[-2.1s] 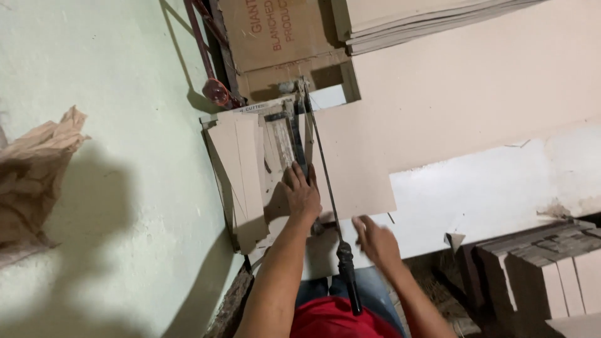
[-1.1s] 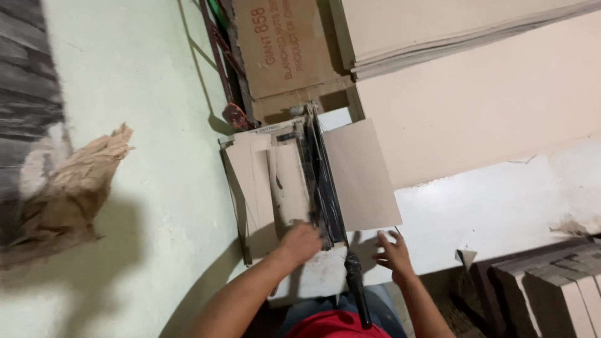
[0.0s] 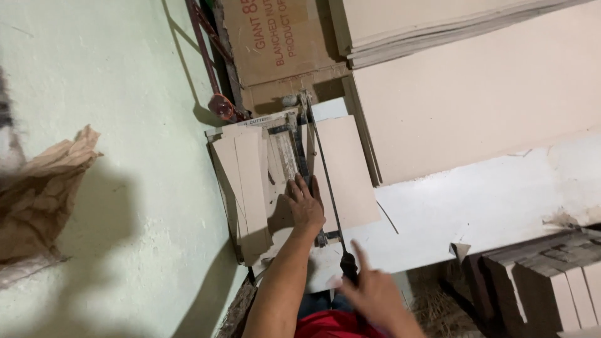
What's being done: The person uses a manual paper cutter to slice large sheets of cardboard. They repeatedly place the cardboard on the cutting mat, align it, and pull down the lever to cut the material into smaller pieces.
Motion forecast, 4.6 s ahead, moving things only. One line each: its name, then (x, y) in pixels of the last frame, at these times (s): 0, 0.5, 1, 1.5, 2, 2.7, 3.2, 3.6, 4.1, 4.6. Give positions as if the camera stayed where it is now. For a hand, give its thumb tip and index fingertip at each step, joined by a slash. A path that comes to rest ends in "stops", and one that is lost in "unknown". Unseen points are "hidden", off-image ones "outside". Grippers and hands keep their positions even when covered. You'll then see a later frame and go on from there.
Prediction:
paper cutter lever with black handle: (342, 235) (336, 210) (342, 243) (342, 243) (342, 243) (339, 234) (334, 214) (343, 243) stops
small cardboard sheet: (342, 173) (350, 174) (350, 174) (347, 173) (336, 178) (336, 174) (341, 174) (341, 174) (338, 177) (334, 195)
cardboard strip: hidden (318, 172) (316, 184) (252, 184) (252, 190) (252, 190) (252, 190) (252, 190) hidden hidden
cardboard strip: hidden hidden hidden hidden hidden hidden (318, 174) (315, 181) (249, 182) (248, 184)
left hand: (317, 219)/(307, 185) (323, 220)/(313, 176) (320, 208)/(327, 214) (276, 244)/(286, 239) (324, 220)/(317, 192) (322, 218)/(312, 178) (324, 217)/(314, 175) (317, 214)/(325, 216) (266, 246)/(272, 239) (303, 230)/(306, 216)
right hand: (338, 271)/(355, 237) (346, 273)/(350, 244) (354, 248)/(353, 238) (374, 204)/(380, 190) (362, 202)/(362, 196) (335, 283)/(350, 247) (345, 274)/(349, 243) (357, 235)/(363, 226) (350, 207)/(360, 192) (361, 225)/(360, 220)

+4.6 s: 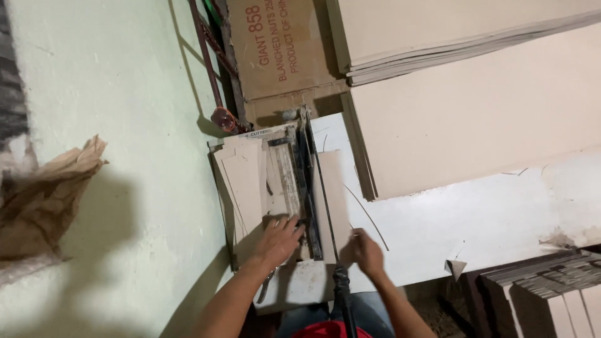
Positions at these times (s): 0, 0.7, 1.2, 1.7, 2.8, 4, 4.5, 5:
paper cutter lever with black handle: (337, 255) (337, 255) (332, 224) (338, 253) (338, 253) (334, 233) (334, 252) (334, 236)
small cardboard sheet: (332, 207) (326, 186) (333, 183) (333, 181) (318, 189) (320, 186) (317, 204) (294, 238)
cardboard strip: hidden hidden (316, 183) (303, 202) (257, 196) stops
left hand: (299, 240)/(302, 226) (319, 223)/(309, 190) (321, 222)/(312, 181) (311, 259)/(311, 261) (307, 224)/(309, 202) (322, 225)/(312, 186) (312, 242)/(325, 236) (277, 259)/(286, 251)
right hand: (357, 238)/(356, 233) (346, 232)/(350, 221) (334, 276)/(343, 252) (338, 212)/(352, 208) (330, 208)/(330, 207) (325, 284)/(342, 254) (332, 296)/(343, 262) (347, 306)/(352, 270)

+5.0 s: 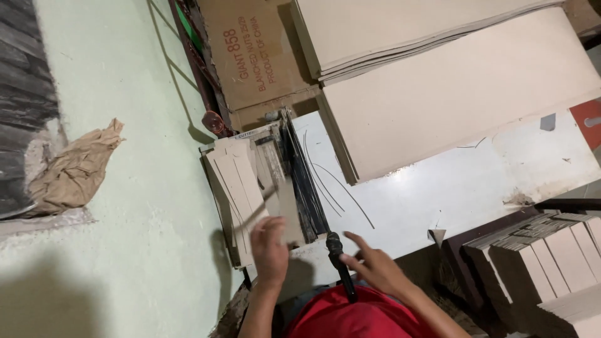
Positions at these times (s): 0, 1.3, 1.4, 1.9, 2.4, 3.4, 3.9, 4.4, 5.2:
large cardboard sheet: (460, 92) (460, 92) (460, 92) (460, 92) (480, 81) (498, 75) (509, 78) (533, 73) (465, 162)
pile of cardboard strips: (237, 197) (238, 182) (237, 184) (241, 198) stops
left hand: (276, 231)/(283, 222) (256, 218)/(227, 197) (264, 215)/(228, 198) (282, 201)/(247, 185) (378, 164)/(355, 157) (387, 141)/(378, 141) (389, 148)/(371, 145) (470, 159)/(466, 153) (302, 283)/(297, 271)
right hand: (342, 259)/(343, 233) outside/(415, 324) outside/(416, 328) (420, 246)/(422, 239) (422, 145)/(422, 148) (442, 143)/(443, 152) (448, 143)/(444, 147) (490, 141)/(468, 141) (399, 225)/(400, 237)

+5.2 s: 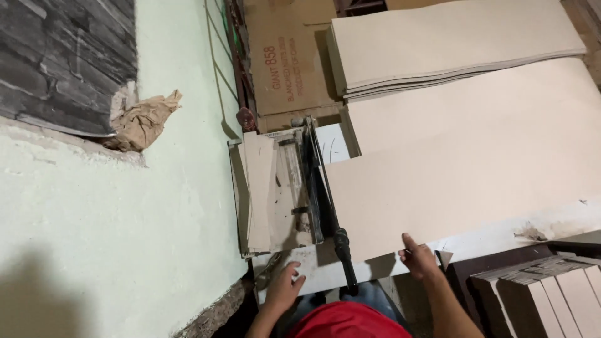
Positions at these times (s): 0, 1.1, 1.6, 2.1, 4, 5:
large cardboard sheet: (474, 183) (419, 146) (412, 142) (412, 142) (412, 142) (428, 157)
cardboard strip: hidden hidden (316, 169) (309, 182) (289, 183) hidden
cardboard strip: hidden hidden hidden hidden (315, 176) (288, 176)
left hand: (303, 276)/(300, 265) (320, 206)/(313, 174) (314, 209)/(313, 174) (315, 229)/(316, 230) (320, 194)/(322, 200) (299, 204)/(298, 199)
right hand: (404, 235)/(404, 248) (357, 213)/(359, 222) (334, 260)/(342, 234) (361, 214)/(360, 216) (350, 219)/(350, 210) (393, 204)/(396, 214)

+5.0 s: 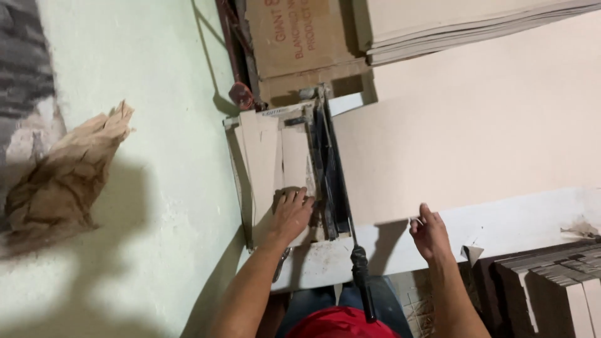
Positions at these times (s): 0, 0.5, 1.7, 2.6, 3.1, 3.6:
paper cutter lever with black handle: (355, 237) (355, 237) (355, 237) (355, 237) (346, 202) (352, 238)
large cardboard sheet: (474, 150) (462, 156) (480, 151) (467, 151) (479, 150) (479, 150)
cardboard strip: hidden hidden (304, 179) (293, 172) (293, 172) hidden
cardboard strip: hidden hidden hidden hidden (331, 165) (301, 186)
left hand: (311, 210)/(310, 202) (339, 210)/(329, 173) (323, 227)/(320, 231) (334, 208)/(325, 175) (330, 209)/(328, 168) (316, 225)/(320, 233)
right hand: (423, 206)/(426, 217) (397, 212)/(392, 219) (406, 218)/(414, 222) (383, 226)/(381, 231) (354, 269)/(360, 240) (425, 213)/(430, 218)

